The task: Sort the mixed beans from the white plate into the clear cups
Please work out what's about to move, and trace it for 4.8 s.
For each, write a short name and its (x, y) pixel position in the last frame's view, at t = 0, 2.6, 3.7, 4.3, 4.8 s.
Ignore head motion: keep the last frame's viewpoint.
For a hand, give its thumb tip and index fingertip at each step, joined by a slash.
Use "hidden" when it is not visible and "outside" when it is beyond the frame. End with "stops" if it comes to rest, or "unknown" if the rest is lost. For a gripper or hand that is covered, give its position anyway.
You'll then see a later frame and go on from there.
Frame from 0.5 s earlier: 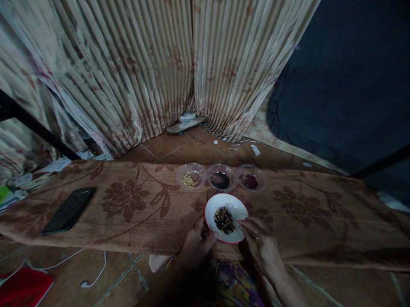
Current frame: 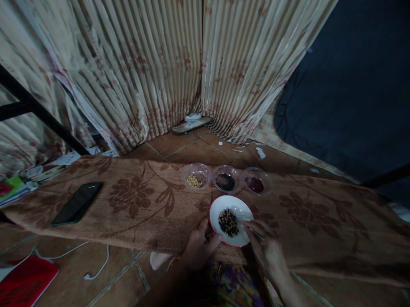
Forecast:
small metal spoon: (252, 229) (257, 219) (258, 214) (263, 198) (254, 197)
right hand: (247, 228)/(241, 225) (260, 220)/(257, 216) (264, 216)/(258, 214) (261, 199)/(260, 199) (251, 198)/(254, 198)

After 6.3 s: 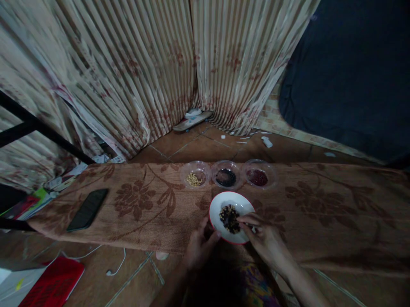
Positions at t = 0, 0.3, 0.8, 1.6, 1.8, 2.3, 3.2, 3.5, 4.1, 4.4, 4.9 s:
small metal spoon: (247, 224) (257, 224) (258, 217) (253, 218) (252, 219) (251, 219) (251, 222) (251, 221) (251, 222) (252, 222) (250, 185)
right hand: (241, 224)/(234, 220) (254, 224)/(249, 223) (256, 218)/(252, 217) (248, 218)/(244, 216) (247, 219)/(242, 216) (246, 219)/(241, 217) (247, 222)/(241, 219) (246, 222)/(240, 219) (246, 222)/(240, 218) (247, 222)/(241, 219) (247, 187)/(243, 185)

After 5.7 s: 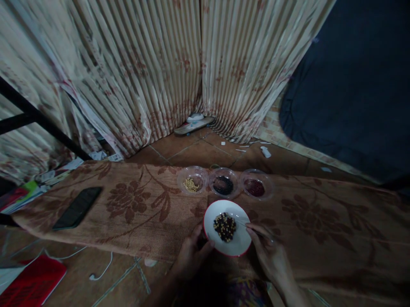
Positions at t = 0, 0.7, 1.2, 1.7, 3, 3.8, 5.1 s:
small metal spoon: (256, 232) (245, 232) (242, 231) (240, 231) (241, 231) (241, 233) (250, 218)
right hand: (250, 232)/(245, 228) (241, 231)/(236, 227) (239, 231)/(234, 227) (237, 232)/(232, 229) (239, 231)/(233, 227) (239, 231)/(233, 227) (255, 218)/(253, 218)

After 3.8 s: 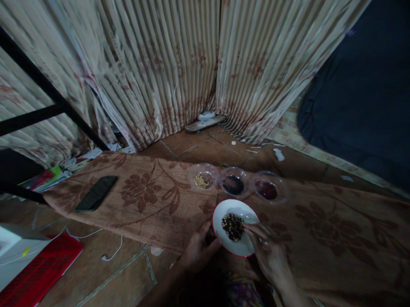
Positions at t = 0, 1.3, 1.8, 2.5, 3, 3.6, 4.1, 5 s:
small metal spoon: (250, 233) (260, 219) (266, 221) (262, 187) (259, 233) (248, 235) (245, 231) (257, 188)
right hand: (248, 231)/(242, 227) (266, 220)/(263, 220) (269, 221)/(265, 222) (259, 184)/(257, 184) (256, 233)/(251, 227) (244, 233)/(238, 229) (241, 231)/(235, 226) (258, 191)/(253, 189)

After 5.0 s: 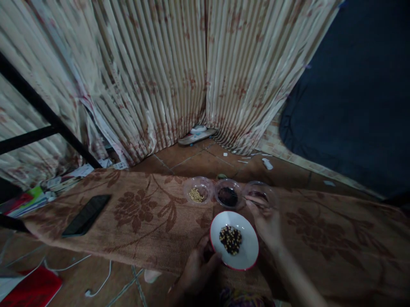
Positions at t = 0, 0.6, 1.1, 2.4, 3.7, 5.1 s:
small metal spoon: (250, 199) (264, 249) (262, 247) (248, 218) (261, 250) (289, 218)
right hand: (251, 202)/(247, 200) (263, 252)/(257, 247) (257, 246)/(251, 241) (244, 217)/(240, 212) (259, 252)/(254, 247) (286, 222)/(281, 216)

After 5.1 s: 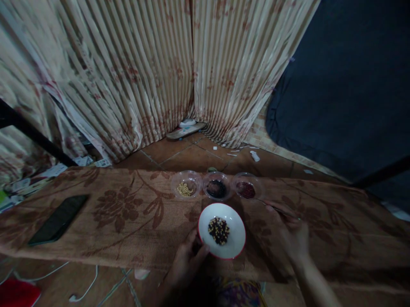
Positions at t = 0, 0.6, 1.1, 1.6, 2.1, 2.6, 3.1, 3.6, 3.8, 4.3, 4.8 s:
small metal spoon: (272, 207) (249, 242) (249, 243) (248, 243) (245, 241) (247, 242) (277, 209) (254, 232) (247, 240) (233, 253) (234, 255)
right hand: (269, 211)/(265, 206) (246, 243)/(241, 239) (246, 244)/(241, 240) (244, 243)/(240, 239) (243, 243)/(238, 240) (243, 242)/(238, 240) (270, 207)/(265, 204) (252, 234)/(249, 229) (244, 243)/(239, 237) (230, 252)/(222, 247) (230, 255)/(221, 248)

